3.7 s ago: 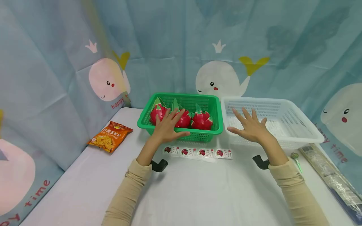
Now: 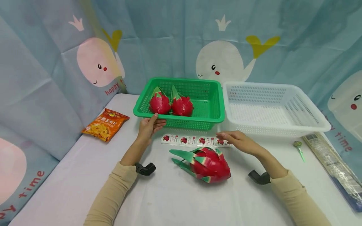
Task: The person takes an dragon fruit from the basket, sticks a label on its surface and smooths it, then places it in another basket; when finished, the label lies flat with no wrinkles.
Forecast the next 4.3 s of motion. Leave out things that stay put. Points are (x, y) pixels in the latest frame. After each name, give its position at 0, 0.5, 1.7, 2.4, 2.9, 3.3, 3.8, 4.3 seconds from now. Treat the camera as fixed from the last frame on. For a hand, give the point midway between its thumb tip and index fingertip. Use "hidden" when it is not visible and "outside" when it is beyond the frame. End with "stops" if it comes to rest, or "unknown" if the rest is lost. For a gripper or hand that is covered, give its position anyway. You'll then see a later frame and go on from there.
white label backing strip: (197, 141) (196, 141) (206, 139) (215, 143) (215, 144) (215, 144) (214, 144) (210, 144)
dragon fruit sticker label: (169, 138) (169, 138) (180, 129) (196, 131) (198, 133) (197, 134) (200, 131) (208, 132)
dragon fruit sticker label: (187, 140) (187, 140) (197, 136) (210, 140) (211, 142) (211, 142) (207, 142) (198, 142)
left hand: (155, 116) (156, 116) (171, 128) (187, 130) (191, 126) (190, 127) (177, 127) (187, 125)
right hand: (216, 138) (212, 142) (225, 145) (195, 127) (197, 129) (196, 132) (202, 126) (206, 126)

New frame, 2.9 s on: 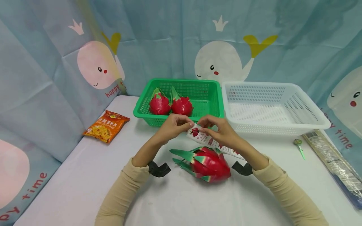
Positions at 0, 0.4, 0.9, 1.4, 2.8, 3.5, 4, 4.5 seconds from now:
dragon fruit sticker label: (197, 133) (197, 134) (200, 131) (207, 132) (227, 168) (225, 168) (222, 167) (221, 166)
dragon fruit sticker label: (210, 141) (210, 141) (207, 141) (198, 142) stops
left hand: (190, 126) (189, 126) (176, 127) (186, 124) (212, 172) (220, 168) (217, 168) (214, 167)
right hand: (196, 129) (195, 131) (201, 125) (205, 125) (230, 163) (225, 165) (227, 170) (227, 174)

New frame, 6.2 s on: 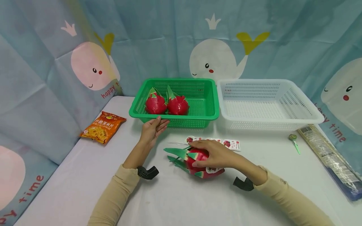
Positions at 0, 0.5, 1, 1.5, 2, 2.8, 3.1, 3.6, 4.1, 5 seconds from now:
red dragon fruit: (202, 161) (215, 144) (277, 99) (279, 109) stops
red dragon fruit: (178, 105) (178, 105) (178, 105) (178, 105) (178, 105) (178, 105) (178, 105) (179, 106) (189, 105) (196, 104)
dragon fruit sticker label: (213, 169) (230, 152) (285, 106) (283, 114) stops
left hand: (157, 117) (158, 117) (158, 118) (157, 118) (158, 118) (160, 99) (168, 99) (170, 102) (182, 105) (191, 102)
right hand: (188, 156) (208, 132) (277, 86) (279, 100) (279, 100) (279, 123) stops

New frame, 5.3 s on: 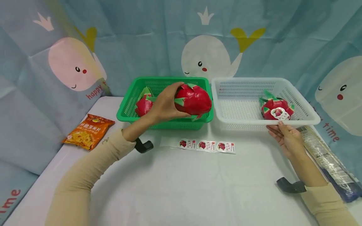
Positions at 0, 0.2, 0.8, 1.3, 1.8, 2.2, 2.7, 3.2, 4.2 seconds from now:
red dragon fruit: (192, 100) (193, 128) (201, 172) stops
dragon fruit sticker label: (187, 144) (187, 144) (187, 144) (187, 144) (188, 142) (193, 143) (202, 143) (203, 144) (210, 145)
left hand: (185, 100) (185, 128) (195, 173) (173, 139) (174, 135) (180, 137) (187, 136) (188, 137) (200, 140)
right hand: (276, 123) (275, 122) (275, 122) (230, 141) (213, 146) (219, 147) (199, 137) (199, 142) (212, 131)

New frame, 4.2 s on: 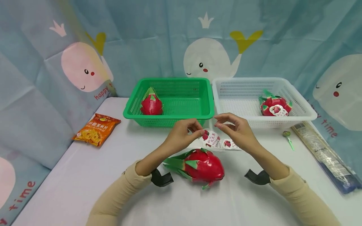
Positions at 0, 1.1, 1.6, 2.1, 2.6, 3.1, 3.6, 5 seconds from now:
red dragon fruit: (202, 166) (205, 164) (205, 165) (205, 165) (204, 165) (201, 166) (202, 167) (257, 101)
dragon fruit sticker label: (210, 138) (213, 162) (213, 163) (212, 165) (211, 166) (211, 166) (207, 163) (260, 104)
left hand: (201, 134) (200, 166) (207, 167) (204, 166) (197, 160) (162, 120) (157, 118) (157, 118)
right hand: (212, 125) (213, 152) (217, 160) (218, 165) (223, 168) (197, 157) (187, 164) (255, 88)

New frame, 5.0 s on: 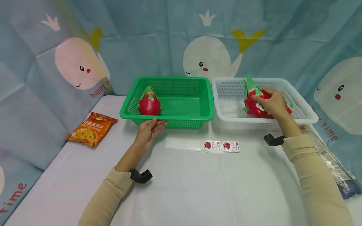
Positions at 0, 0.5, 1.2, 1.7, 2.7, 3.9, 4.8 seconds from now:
red dragon fruit: (258, 102) (250, 109) stops
red dragon fruit: (149, 104) (149, 104) (149, 104) (149, 104) (164, 104) (189, 143) (204, 166)
dragon fruit sticker label: (261, 106) (253, 112) stops
left hand: (155, 119) (155, 119) (157, 119) (140, 101) (160, 102) (184, 143) (203, 165)
right hand: (257, 90) (244, 100) (264, 113) (268, 127) (269, 122) (270, 122) (220, 140)

